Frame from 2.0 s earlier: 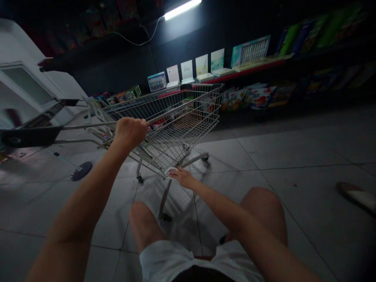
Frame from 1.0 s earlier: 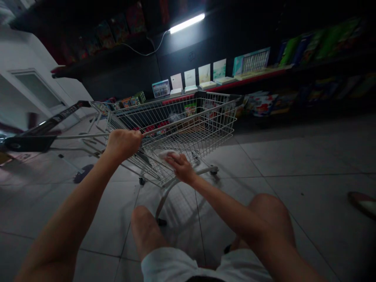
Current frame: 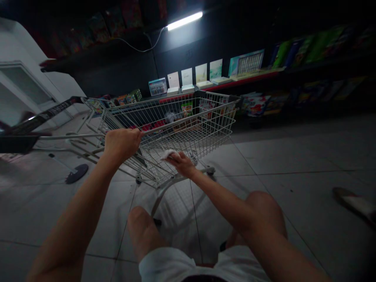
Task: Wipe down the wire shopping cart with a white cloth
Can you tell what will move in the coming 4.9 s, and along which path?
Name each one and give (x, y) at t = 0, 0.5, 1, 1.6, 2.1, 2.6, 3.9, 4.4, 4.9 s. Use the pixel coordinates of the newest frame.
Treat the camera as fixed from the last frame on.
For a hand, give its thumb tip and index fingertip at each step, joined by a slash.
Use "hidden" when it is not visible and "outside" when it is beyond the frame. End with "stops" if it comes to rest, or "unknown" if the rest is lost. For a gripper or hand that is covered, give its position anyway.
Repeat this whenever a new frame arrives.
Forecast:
wire shopping cart: (164, 136) (163, 136) (163, 136) (161, 135) (158, 137) (156, 137) (148, 139) (154, 136) (157, 137)
white cloth: (168, 154) (160, 163) (165, 159) (215, 118) (197, 136) (149, 152) (181, 119) (218, 143) (205, 142)
left hand: (142, 134)/(135, 139) (156, 130)/(148, 135) (154, 131)/(146, 137) (154, 132)/(144, 138) (153, 132)/(144, 138) (150, 132)/(144, 138) (177, 135)/(167, 132) (180, 133)/(169, 130) (177, 132)/(166, 131)
right hand: (175, 162)/(164, 159) (169, 170)/(158, 167) (174, 166)/(164, 165) (211, 131)/(212, 115) (196, 149)/(197, 134) (154, 163)/(142, 159) (189, 136)/(182, 119) (211, 151)/(219, 139) (197, 153)/(205, 140)

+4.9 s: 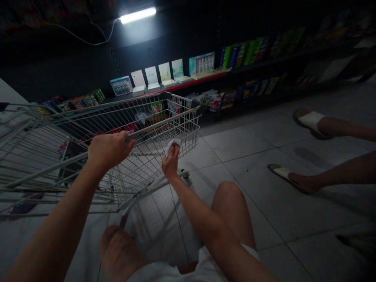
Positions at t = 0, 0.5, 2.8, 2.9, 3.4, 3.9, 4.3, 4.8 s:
wire shopping cart: (112, 150) (112, 149) (99, 156) (99, 154) (93, 157) (88, 160) (84, 169) (87, 168)
white cloth: (173, 145) (180, 149) (156, 179) (156, 173) (177, 127) (178, 137) (170, 135) (162, 139)
left hand: (135, 142)/(124, 140) (110, 153)/(98, 158) (158, 139)/(153, 140) (158, 139)/(152, 140) (157, 140)/(151, 142) (155, 153)/(144, 157) (134, 184)/(123, 188) (120, 176)/(114, 186)
right hand: (166, 157)/(172, 142) (181, 155)/(181, 143) (153, 172)/(158, 174) (157, 169)/(157, 167) (187, 138)/(177, 124) (193, 143)/(174, 138) (184, 138)/(167, 135) (171, 154)/(160, 138)

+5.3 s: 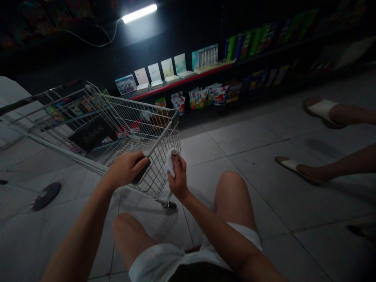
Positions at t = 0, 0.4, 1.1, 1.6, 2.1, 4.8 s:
wire shopping cart: (116, 141) (117, 137) (117, 136) (117, 137) (117, 136) (124, 135)
white cloth: (170, 161) (172, 134) (174, 136) (160, 171) (183, 128) hidden
left hand: (148, 160)/(141, 168) (145, 159)/(137, 167) (148, 156)/(140, 163) (149, 156)/(141, 162) (151, 153)/(143, 159) (154, 153)/(146, 159)
right hand: (168, 173)/(168, 158) (174, 142)/(169, 138) (168, 148)/(173, 133) (161, 181)/(154, 177) (184, 134)/(184, 124) unknown

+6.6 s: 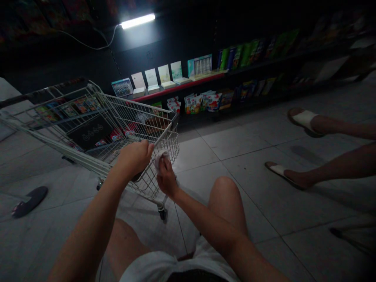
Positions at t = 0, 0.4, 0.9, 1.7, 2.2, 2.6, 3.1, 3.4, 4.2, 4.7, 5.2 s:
wire shopping cart: (115, 139) (113, 141) (110, 144) (111, 146) (117, 140) (110, 141) (105, 144) (105, 145) (98, 146) (90, 151) (89, 152)
white cloth: (160, 160) (157, 133) (174, 120) (186, 166) (182, 165) (168, 163) (166, 177) (166, 175) (166, 181) (155, 177) (140, 160)
left hand: (154, 145)/(147, 152) (169, 148)/(152, 153) (156, 171)/(142, 172) (170, 147)/(161, 148) (162, 147)/(155, 151) (151, 157)/(145, 161) (147, 161)/(140, 164) (146, 163)/(138, 165) (134, 175)/(125, 179) (127, 178)/(118, 189) (142, 180)/(129, 182)
right hand: (159, 174)/(156, 156) (162, 144)/(156, 133) (182, 132)/(171, 121) (183, 177)/(184, 163) (181, 178)/(179, 163) (175, 175)/(165, 164) (170, 187)/(163, 173) (167, 185)/(163, 172) (166, 193)/(161, 183) (158, 186)/(153, 171) (151, 172)/(139, 162)

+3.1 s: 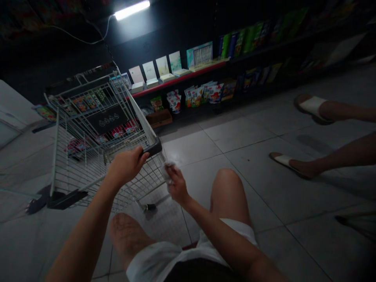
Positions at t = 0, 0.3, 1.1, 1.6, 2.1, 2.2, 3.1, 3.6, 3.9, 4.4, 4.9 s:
wire shopping cart: (105, 139) (105, 140) (97, 141) (90, 147) (89, 148) (86, 149) (82, 154) (111, 140) (125, 131) (138, 129) (144, 126)
white cloth: (168, 170) (168, 168) (168, 174) (157, 170) (140, 154) (125, 152) (112, 156) (146, 180) (140, 158) (161, 140) (142, 158)
left hand: (147, 155)/(140, 158) (146, 156)/(139, 159) (134, 169)/(127, 173) (128, 172)/(120, 183) (143, 173)/(131, 175) (141, 174)/(129, 178) (117, 208)/(101, 218) (120, 190)/(105, 201) (120, 183)/(106, 192) (120, 177)/(105, 189) (118, 177)/(105, 189)
right hand: (172, 180)/(165, 166) (170, 178)/(165, 165) (169, 186)/(163, 176) (160, 179)/(155, 165) (152, 166)/(139, 156) (139, 158)/(123, 156) (122, 158)/(115, 161) (149, 197)/(138, 182) (143, 178)/(137, 158) (166, 148)/(155, 141) (141, 177)/(133, 164)

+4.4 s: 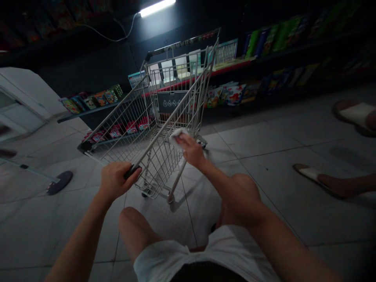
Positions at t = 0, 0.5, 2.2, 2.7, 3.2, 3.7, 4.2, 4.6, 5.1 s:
white cloth: (178, 137) (158, 154) (148, 182) (145, 189) (159, 136) (171, 159) (168, 157) (165, 155) (170, 167)
left hand: (139, 169)/(124, 179) (138, 169)/(125, 179) (149, 152)/(145, 153) (146, 151)/(143, 153) (146, 150)/(139, 156) (140, 146)/(132, 155) (152, 142)/(146, 144) (153, 139)/(146, 144) (146, 143)/(142, 151)
right hand: (182, 145)/(173, 137) (156, 172)/(149, 158) (155, 190)/(147, 188) (150, 196)/(142, 196) (163, 154)/(154, 140) (174, 172)/(166, 161) unknown

